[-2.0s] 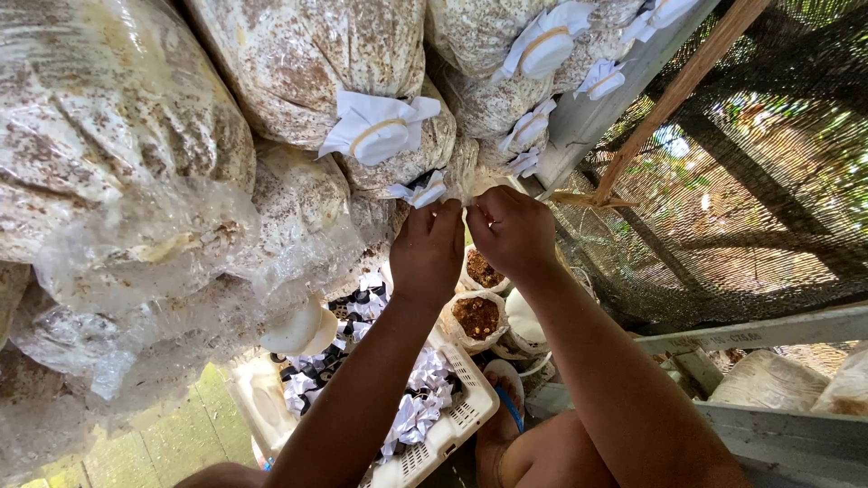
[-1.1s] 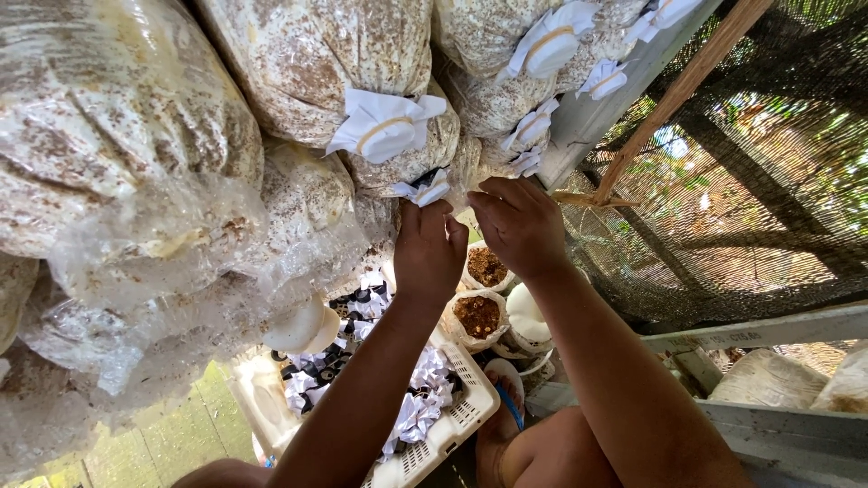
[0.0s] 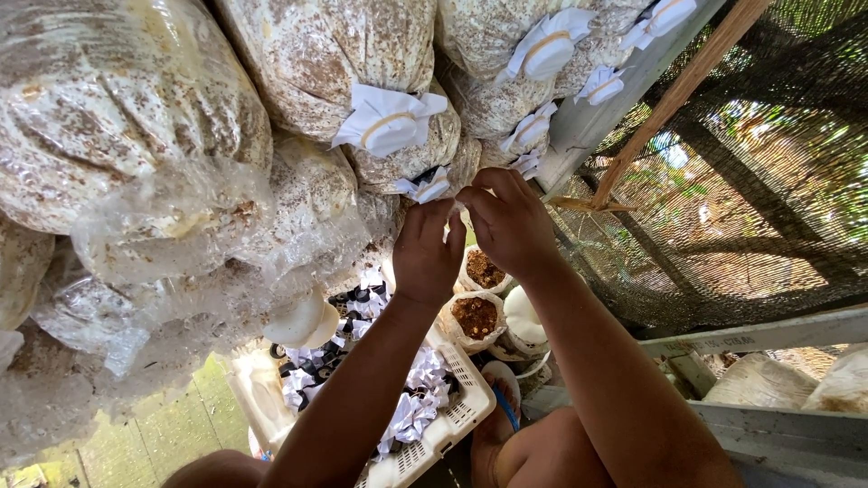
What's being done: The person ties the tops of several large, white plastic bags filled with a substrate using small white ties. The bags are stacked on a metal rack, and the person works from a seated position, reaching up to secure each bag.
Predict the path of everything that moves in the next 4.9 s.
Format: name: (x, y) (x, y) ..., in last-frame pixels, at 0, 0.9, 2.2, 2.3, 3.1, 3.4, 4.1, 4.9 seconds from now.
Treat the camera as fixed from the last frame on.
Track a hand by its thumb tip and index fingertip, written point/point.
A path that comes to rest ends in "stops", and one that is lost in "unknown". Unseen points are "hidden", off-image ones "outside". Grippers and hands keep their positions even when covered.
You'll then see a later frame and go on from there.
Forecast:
left hand: (452, 213)/(453, 200) (436, 203)/(445, 205) (434, 208)/(445, 204) (434, 205)/(446, 198) (431, 201)/(439, 196) (427, 207)/(434, 196) (426, 207)/(433, 199) (426, 220)/(441, 218)
right hand: (470, 198)/(463, 200) (470, 191)/(458, 189) (478, 189)/(472, 196) (476, 189)/(471, 194) (451, 187)/(453, 185) (456, 186)/(454, 190) (446, 188)/(445, 197) (449, 229)/(445, 215)

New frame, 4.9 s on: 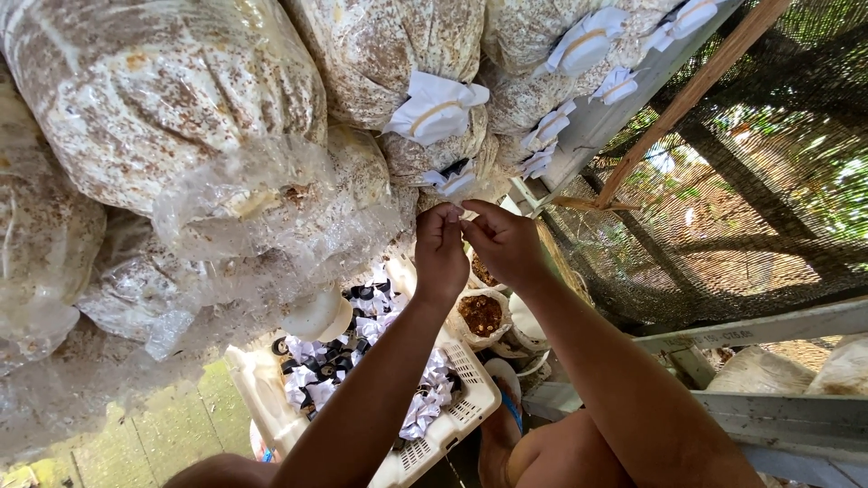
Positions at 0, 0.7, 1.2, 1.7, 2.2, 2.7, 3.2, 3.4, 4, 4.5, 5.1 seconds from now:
left hand: (445, 214)/(460, 213) (444, 205)/(459, 206) (450, 217)/(450, 209) (445, 211)/(456, 206) (442, 213)/(452, 207) (448, 216)/(457, 208) (452, 217)/(458, 209) (458, 220)/(466, 214) (449, 227)/(461, 208) (451, 235)/(441, 206) (454, 235)/(440, 213)

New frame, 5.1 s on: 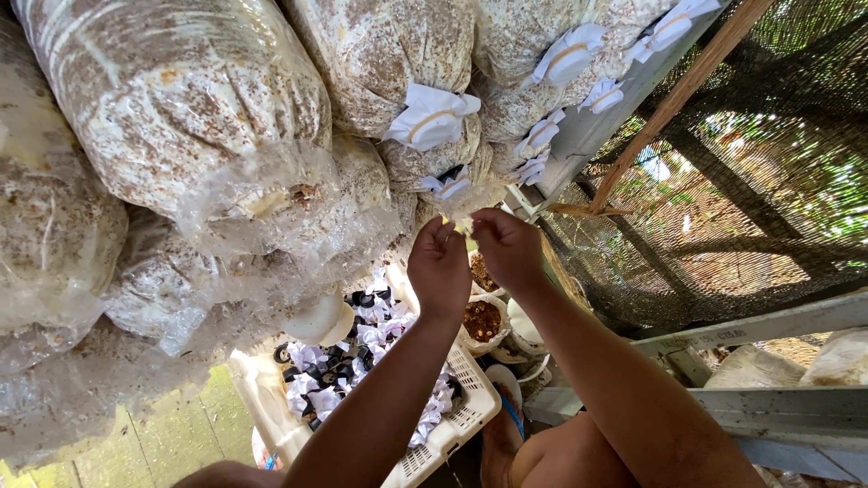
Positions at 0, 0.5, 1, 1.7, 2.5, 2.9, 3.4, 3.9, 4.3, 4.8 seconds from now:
left hand: (452, 240)/(439, 219) (458, 214)/(472, 229) (457, 219)/(471, 237) (465, 214)/(480, 229) (471, 235)/(479, 238) (496, 222)/(480, 199) (485, 201)/(485, 195) (487, 183)/(490, 197) (497, 183)/(498, 199) (477, 212)/(477, 197)
right hand: (479, 224)/(471, 216) (469, 211)/(467, 218) (468, 206)/(472, 219) (478, 204)/(476, 216) (491, 193)/(489, 196) (494, 189)/(486, 195) (492, 189)/(482, 197) (497, 185)/(492, 185) (493, 198)/(499, 183) (499, 190)/(494, 188)

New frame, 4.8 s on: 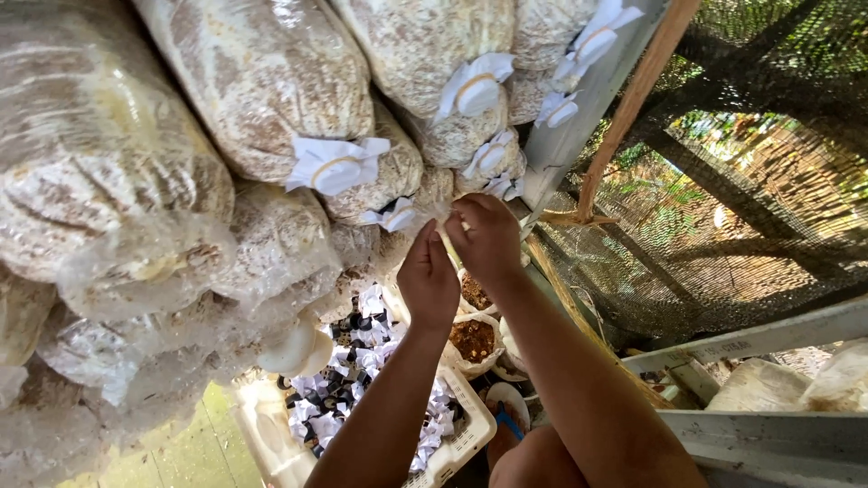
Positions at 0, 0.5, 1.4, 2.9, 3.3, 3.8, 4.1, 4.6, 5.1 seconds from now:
left hand: (433, 237)/(435, 222) (436, 238)/(434, 224) (432, 236)/(432, 231) (418, 242)/(419, 239) (431, 239)/(430, 249) (432, 238)/(436, 243) (422, 242)/(426, 248) (416, 246)/(417, 238) (421, 251)/(403, 239)
right hand: (458, 213)/(452, 211) (459, 209)/(456, 211) (452, 217)/(453, 223) (437, 234)/(437, 231) (455, 229)/(457, 236) (449, 231)/(455, 233) (447, 239)/(452, 236) (435, 237)/(431, 230) (429, 237)/(422, 232)

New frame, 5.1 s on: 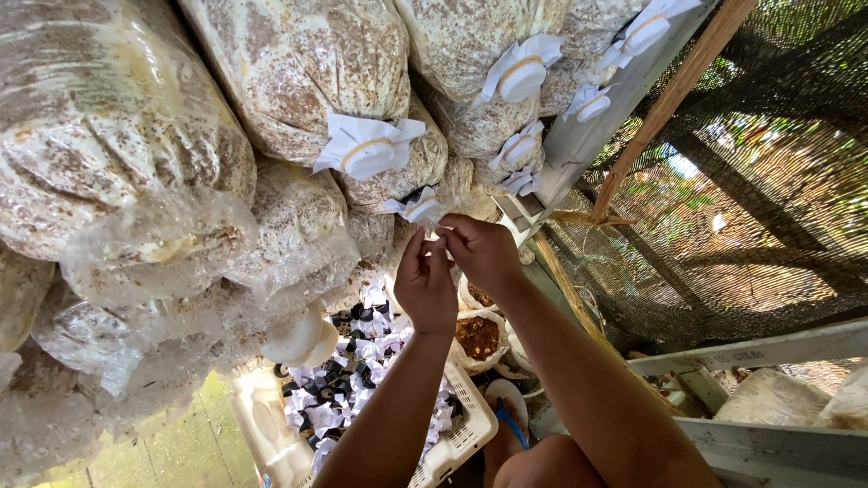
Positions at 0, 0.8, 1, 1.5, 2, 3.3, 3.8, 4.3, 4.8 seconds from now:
left hand: (436, 244)/(418, 231) (417, 233)/(422, 227) (421, 231)/(419, 224) (410, 225)/(428, 223) (413, 231)/(423, 230) (422, 221)/(429, 221) (423, 219)/(425, 226) (419, 225)/(420, 223) (428, 236)/(429, 236)
right hand: (446, 230)/(439, 225) (440, 237)/(428, 233) (441, 238)/(429, 236) (434, 237)/(420, 230) (424, 219)/(424, 222) (458, 199)/(451, 196) (439, 205)/(434, 209) (455, 196)/(456, 203) (467, 212)/(479, 215)

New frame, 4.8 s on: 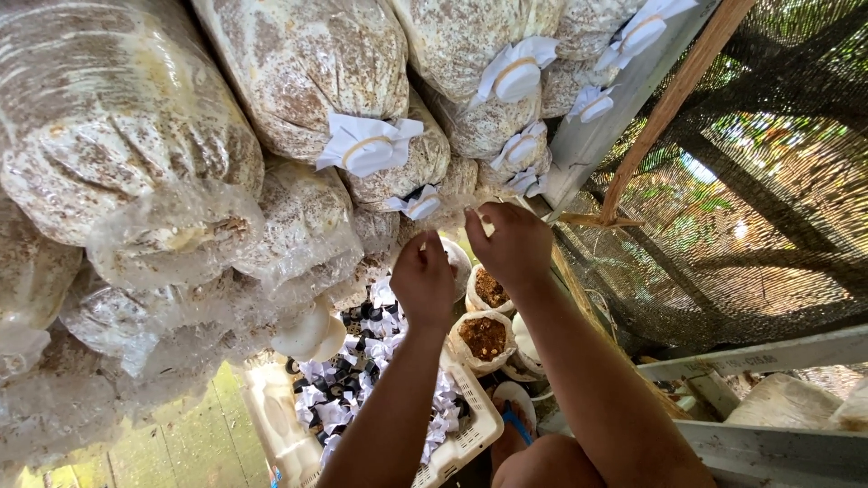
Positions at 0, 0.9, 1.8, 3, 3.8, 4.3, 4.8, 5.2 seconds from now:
left hand: (432, 234)/(433, 235) (440, 230)/(456, 249) (429, 237)/(431, 245) (430, 221)/(431, 225) (427, 230)/(432, 258) (436, 231)/(441, 256) (422, 291)/(426, 295) (392, 312)/(397, 287)
right hand: (470, 211)/(482, 214) (451, 223)/(453, 234) (473, 207)/(478, 194) (458, 207)/(448, 210) (456, 220)/(458, 237) (469, 213)/(468, 218) (493, 250)/(493, 246) (469, 266)/(464, 253)

